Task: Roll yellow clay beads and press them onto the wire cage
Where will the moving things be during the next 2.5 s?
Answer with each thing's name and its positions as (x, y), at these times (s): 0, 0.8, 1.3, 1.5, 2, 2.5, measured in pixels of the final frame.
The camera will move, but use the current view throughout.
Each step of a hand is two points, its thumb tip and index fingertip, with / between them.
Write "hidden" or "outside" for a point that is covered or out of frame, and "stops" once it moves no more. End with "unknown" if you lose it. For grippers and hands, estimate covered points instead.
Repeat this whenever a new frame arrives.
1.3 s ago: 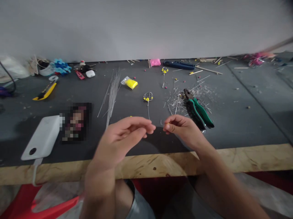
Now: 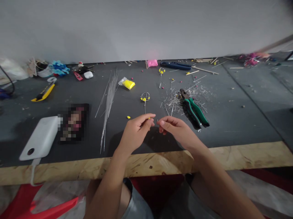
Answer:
left hand: (152, 120)/(156, 116) (155, 121)/(157, 121) (154, 120)/(157, 120) (157, 122)/(158, 122) (161, 127)/(165, 122) (161, 124)/(165, 121)
right hand: (159, 122)/(158, 127) (159, 122)/(158, 127) (159, 122)/(157, 127) (159, 122)/(157, 127) (159, 124)/(156, 126) (148, 134)/(148, 135)

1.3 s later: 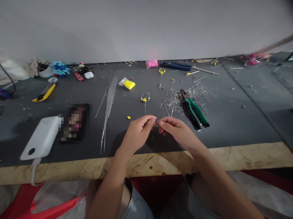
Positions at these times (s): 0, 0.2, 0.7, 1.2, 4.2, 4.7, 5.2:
left hand: (154, 121)/(157, 120) (157, 123)/(158, 122) (161, 127)/(165, 122) (161, 125)/(165, 121) (134, 127)/(153, 107) (136, 121)/(153, 106) (150, 118)/(162, 114)
right hand: (159, 123)/(158, 127) (159, 123)/(157, 127) (159, 124)/(157, 126) (148, 134)/(148, 135) (150, 122)/(148, 97) (149, 119)/(148, 100) (147, 117)/(147, 98)

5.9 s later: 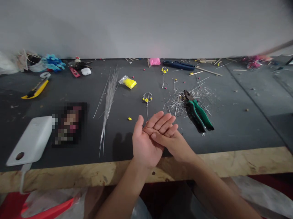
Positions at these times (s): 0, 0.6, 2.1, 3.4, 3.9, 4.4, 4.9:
left hand: (142, 116)/(163, 115) (141, 116)/(165, 113) (144, 118)/(170, 119) (138, 118)/(161, 112) (144, 118)/(156, 116) (140, 119)/(158, 114) (142, 120)/(160, 114)
right hand: (153, 135)/(149, 128) (153, 140)/(152, 134) (154, 142)/(152, 136) (153, 141)/(151, 126) (149, 145)/(146, 130) (152, 141)/(150, 130) (153, 139)/(152, 127)

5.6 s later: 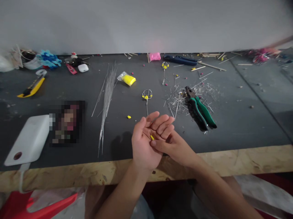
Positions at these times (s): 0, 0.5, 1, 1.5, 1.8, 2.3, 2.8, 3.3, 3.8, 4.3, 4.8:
left hand: (146, 118)/(157, 115) (142, 120)/(167, 115) (141, 119)/(166, 116) (148, 119)/(163, 119) (148, 120)/(168, 120) (139, 117)/(159, 112) (144, 121)/(164, 115) (149, 124)/(180, 125) (141, 122)/(158, 109) (140, 122)/(164, 114) (147, 137)/(178, 121)
right hand: (151, 143)/(147, 127) (152, 140)/(151, 130) (152, 139)/(151, 130) (148, 142)/(148, 134) (149, 140)/(147, 139) (151, 137)/(147, 129) (150, 140)/(147, 133) (153, 141)/(150, 137) (150, 140)/(146, 133) (149, 146)/(147, 134) (154, 150)/(151, 137)

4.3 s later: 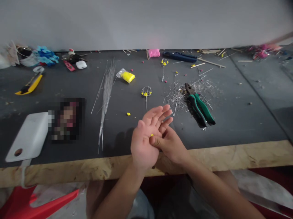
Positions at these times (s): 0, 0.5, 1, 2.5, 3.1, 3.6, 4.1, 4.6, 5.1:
small yellow clay piece: (152, 135) (155, 137) (157, 139) (155, 140) (155, 140) (152, 137) (152, 135) (157, 136) (154, 136)
left hand: (139, 118)/(162, 110) (145, 131)/(177, 116) (136, 124)/(169, 109) (125, 116)/(158, 100) (126, 117)/(160, 101) (125, 113)/(156, 99) (126, 113)/(156, 99) (128, 128)/(155, 102) (146, 140)/(164, 107)
right hand: (148, 141)/(146, 130) (153, 145)/(150, 133) (153, 144)/(148, 129) (153, 134)/(149, 131) (155, 135)/(148, 129) (154, 136)/(146, 127) (151, 140)/(147, 127) (157, 139)/(145, 125) (151, 138)/(146, 130)

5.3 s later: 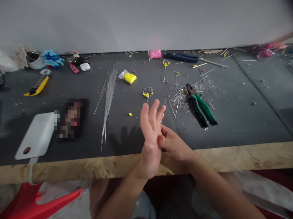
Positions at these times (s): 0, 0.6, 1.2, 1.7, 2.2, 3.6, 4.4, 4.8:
small yellow clay piece: (154, 136) (151, 135) (146, 133) (150, 139) (152, 139) stops
left hand: (141, 138)/(149, 103) (124, 122)/(143, 98) (118, 113)/(140, 95) (119, 116)/(145, 96) (118, 117)/(145, 96) (120, 118)/(146, 96) (122, 120)/(149, 98) (123, 118)/(150, 97)
right hand: (157, 141)/(145, 130) (151, 134)/(144, 126) (150, 139)/(146, 127) (152, 145)/(150, 130) (152, 145)/(151, 128) (152, 144)/(149, 129) (153, 142)/(149, 131) (153, 142)/(150, 131)

